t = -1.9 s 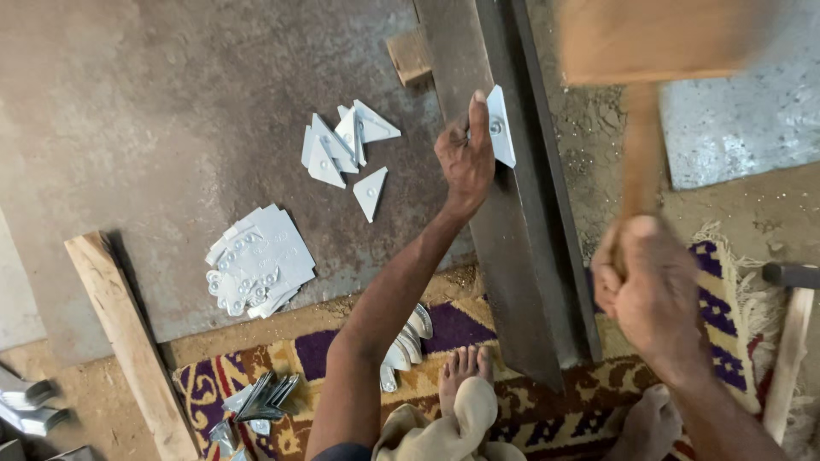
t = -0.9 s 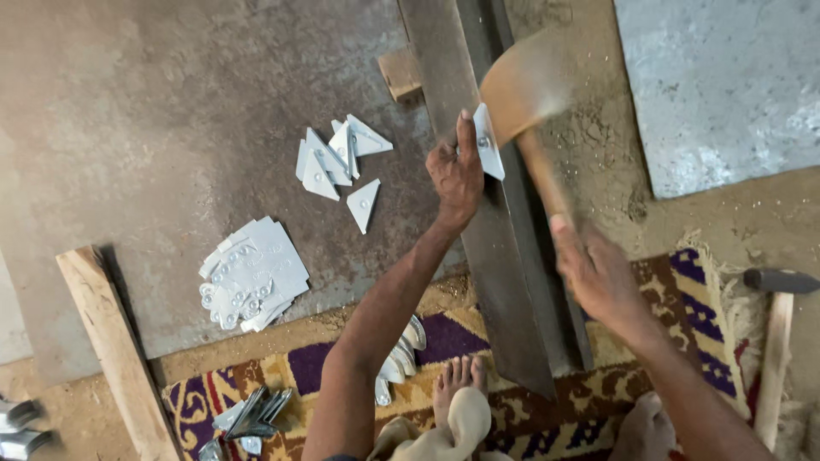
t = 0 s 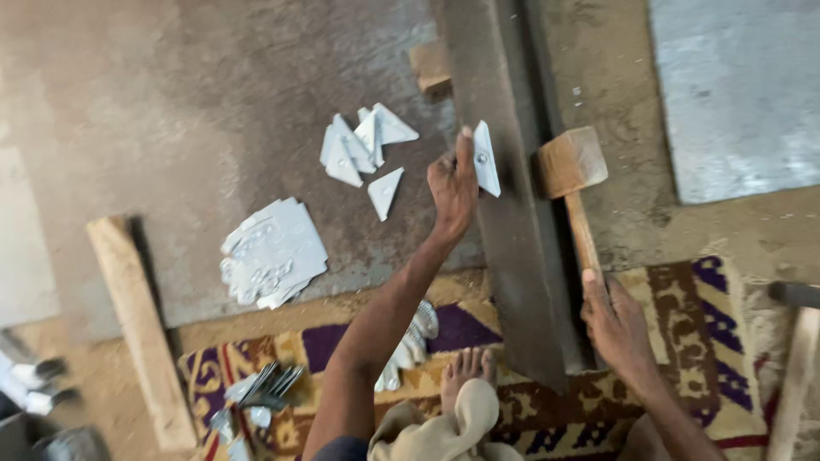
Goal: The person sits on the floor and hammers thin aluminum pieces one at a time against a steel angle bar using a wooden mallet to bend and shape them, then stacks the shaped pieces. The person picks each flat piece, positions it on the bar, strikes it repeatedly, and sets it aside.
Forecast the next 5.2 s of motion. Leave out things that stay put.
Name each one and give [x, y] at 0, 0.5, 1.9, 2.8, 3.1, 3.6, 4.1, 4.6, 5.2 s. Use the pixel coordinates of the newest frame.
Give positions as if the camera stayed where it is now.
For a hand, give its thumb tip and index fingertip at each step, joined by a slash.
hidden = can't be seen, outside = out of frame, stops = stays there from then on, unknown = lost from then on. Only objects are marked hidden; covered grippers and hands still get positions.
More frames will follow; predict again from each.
wooden mallet: [571, 190] [571, 198] [615, 140] [791, 90] [654, 94] [571, 180] [574, 208] stops
triangular aluminum piece: [484, 159] [447, 205] [447, 205] [447, 205] [447, 205] [447, 205] hidden hidden hidden
triangular aluminum piece: [384, 192] [388, 190] [512, 145] [519, 140] [520, 144] [521, 143] [458, 174] [442, 217] [442, 217]
left hand: [467, 140]/[468, 175] [396, 204]/[369, 179] [492, 148]/[492, 113] [500, 120]/[502, 159] [499, 120]/[496, 161] [501, 125]/[501, 154] [473, 159]/[474, 197] [382, 181]/[348, 165] [371, 193]/[323, 184]
right hand: [590, 276]/[587, 304] [587, 282]/[581, 305] [610, 250]/[598, 261] [680, 235]/[640, 244] [635, 225]/[611, 244] [621, 275]/[611, 284] [587, 295]/[589, 313] [584, 292]/[584, 301] [582, 295]/[577, 308]

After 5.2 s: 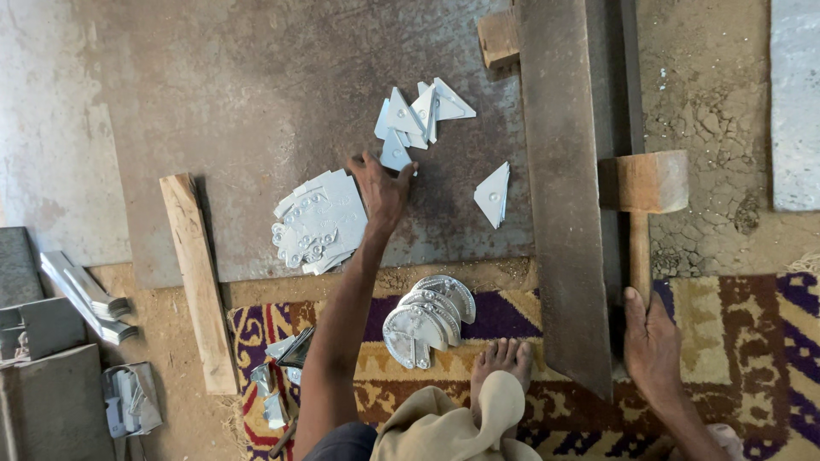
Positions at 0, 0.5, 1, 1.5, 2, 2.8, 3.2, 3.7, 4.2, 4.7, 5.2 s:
wooden mallet: [639, 207] [637, 208] [637, 207] [636, 207] [635, 206] [635, 206] [635, 207] [637, 185] [664, 164] [703, 115] [654, 90]
triangular aluminum piece: [395, 152] [400, 165] [412, 176] [409, 184] [434, 191] [429, 190] [428, 195] [562, 126] [582, 108] stops
left hand: [416, 166]/[369, 151] [389, 165]/[385, 161] [426, 199]/[391, 169] [420, 188]/[394, 186] [369, 185]/[349, 175] [437, 208]/[413, 183] [426, 193]/[410, 184] [563, 108]/[549, 117] [557, 95]/[569, 107] [567, 82]/[562, 126] [565, 85]/[555, 132]
right hand: [632, 297]/[624, 310] [631, 297]/[624, 306] [631, 295]/[623, 309] [630, 294]/[625, 307] [629, 295]/[624, 306] [629, 294]/[625, 304] [627, 295]/[623, 307] [627, 285]/[626, 300] [670, 276]/[643, 296] [681, 241]/[659, 265] [650, 216]/[640, 217]

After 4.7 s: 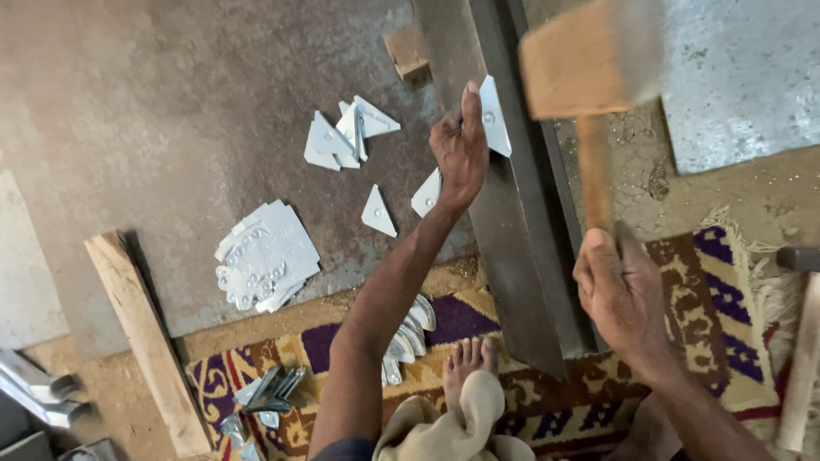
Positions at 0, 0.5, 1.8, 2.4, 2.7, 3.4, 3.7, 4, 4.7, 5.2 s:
wooden mallet: [589, 111] [546, 93] [683, 81] [558, 188] [561, 192] [560, 191] [560, 188] [595, 145] [541, 152] [624, 85]
triangular aluminum piece: [492, 118] [492, 116] [497, 122] [427, 158] [432, 209] [425, 209] stops
triangular aluminum piece: [377, 213] [377, 213] [377, 213] [377, 213] [377, 213] [436, 147] [486, 132] [494, 130] [492, 109] [497, 131]
left hand: [473, 91]/[479, 132] [472, 94]/[473, 139] [478, 101]/[483, 114] [448, 145]/[441, 183] [434, 201]/[425, 200] [436, 144]/[435, 147] [469, 106]/[476, 132] [477, 110]/[488, 129] [478, 119]/[480, 114] [481, 113]/[479, 118]
right hand: [592, 231]/[581, 254] [565, 210]/[559, 211] [652, 229]/[624, 248] [573, 275]/[574, 290] [576, 275]/[580, 285] [575, 274]/[576, 287] [572, 272]/[574, 289] [607, 261]/[592, 281] [578, 255]/[566, 261] [614, 228]/[592, 247]

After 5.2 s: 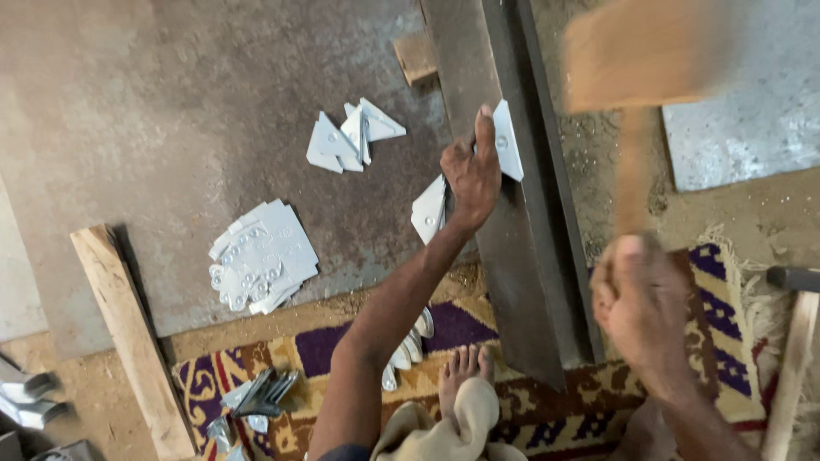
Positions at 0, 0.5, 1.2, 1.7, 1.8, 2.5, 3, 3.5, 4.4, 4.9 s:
wooden mallet: [638, 102] [708, 113] [684, 182] [563, 206] [554, 210] [563, 205] [564, 204] [562, 202] [587, 152] [718, 126]
triangular aluminum piece: [505, 141] [506, 142] [507, 143] [439, 167] [434, 170] [422, 219] stops
triangular aluminum piece: hidden hidden hidden hidden hidden [328, 145] [331, 155] [490, 150] [508, 142] [506, 141]
left hand: [489, 122]/[485, 126] [491, 126]/[485, 131] [492, 133]/[489, 126] [453, 147]/[460, 179] [445, 158]/[453, 184] [352, 160]/[312, 139] [326, 157]/[316, 155] [488, 127]/[475, 148] [491, 126]/[489, 111] [481, 119]/[487, 156]
right hand: [622, 244]/[599, 262] [636, 238]/[613, 256] [632, 284]/[616, 286] [576, 293]/[581, 306] [573, 293]/[573, 303] [573, 284]/[563, 300] [573, 283]/[566, 289] [573, 280]/[568, 303] [598, 266]/[583, 293] [642, 254]/[619, 276]

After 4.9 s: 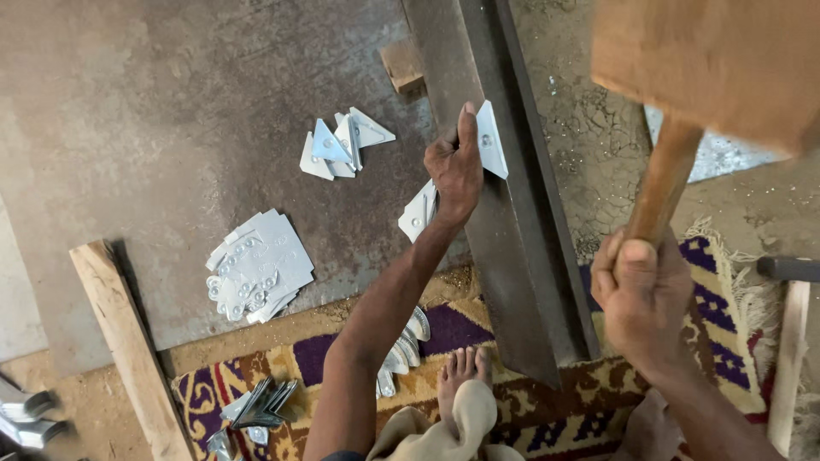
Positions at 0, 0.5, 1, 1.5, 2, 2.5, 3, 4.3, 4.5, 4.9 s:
wooden mallet: [685, 113] [527, 121] [646, 128] [551, 204] [554, 208] [554, 207] [551, 204] [666, 110] [529, 120] [561, 100]
triangular aluminum piece: [489, 140] [490, 141] [491, 144] [429, 169] [417, 211] [406, 216] stops
triangular aluminum piece: [327, 143] [327, 143] [327, 143] [327, 143] [327, 143] [325, 146] [476, 141] [489, 143] [491, 149] [489, 142]
left hand: [464, 120]/[472, 156] [467, 120]/[480, 148] [483, 132]/[474, 115] [436, 138]/[444, 188] [418, 206]/[405, 206] [335, 154]/[306, 149] [471, 126]/[466, 152] [466, 120]/[477, 158] [469, 121]/[483, 144] [473, 120]/[475, 133]
right hand: [620, 242]/[601, 265] [578, 229]/[574, 230] [635, 266]/[612, 287] [570, 291]/[569, 304] [564, 291]/[568, 293] [563, 290]/[568, 289] [561, 294]/[563, 293] [623, 250]/[595, 268] [577, 235]/[563, 242] [592, 228]/[582, 248]

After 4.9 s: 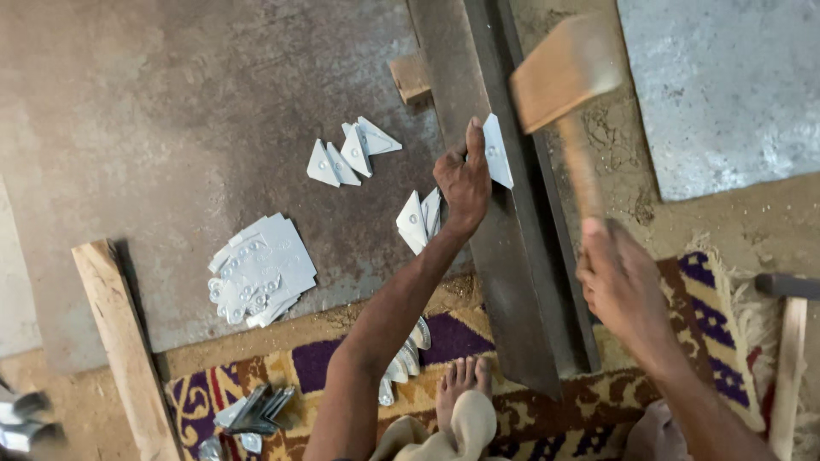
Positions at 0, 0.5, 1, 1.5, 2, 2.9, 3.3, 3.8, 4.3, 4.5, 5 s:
wooden mallet: [566, 110] [640, 162] [587, 177] [557, 214] [558, 216] [558, 210] [559, 190] [678, 180] [563, 163] [579, 141] [678, 115]
triangular aluminum piece: [495, 151] [496, 151] [496, 153] [450, 194] [424, 222] stops
triangular aluminum piece: [320, 164] [320, 164] [320, 164] [320, 164] [316, 167] [456, 159] [490, 154] [496, 156] stops
left hand: [479, 129]/[480, 143] [478, 127]/[479, 167] [473, 126]/[478, 147] [433, 172]/[441, 197] [338, 179]/[291, 157] [454, 155]/[453, 161] [470, 128]/[475, 170] [480, 141]/[482, 157] [479, 139]/[489, 164] [478, 133]/[486, 166] [480, 139]/[482, 158]
right hand: [595, 234]/[585, 254] [611, 258]/[599, 255] [600, 283]/[596, 302] [569, 296]/[571, 315] [565, 297]/[566, 303] [568, 296]/[568, 313] [583, 289]/[570, 305] [643, 302]/[607, 314] [570, 268]/[567, 287] [595, 259]/[580, 284] [631, 248]/[603, 263]

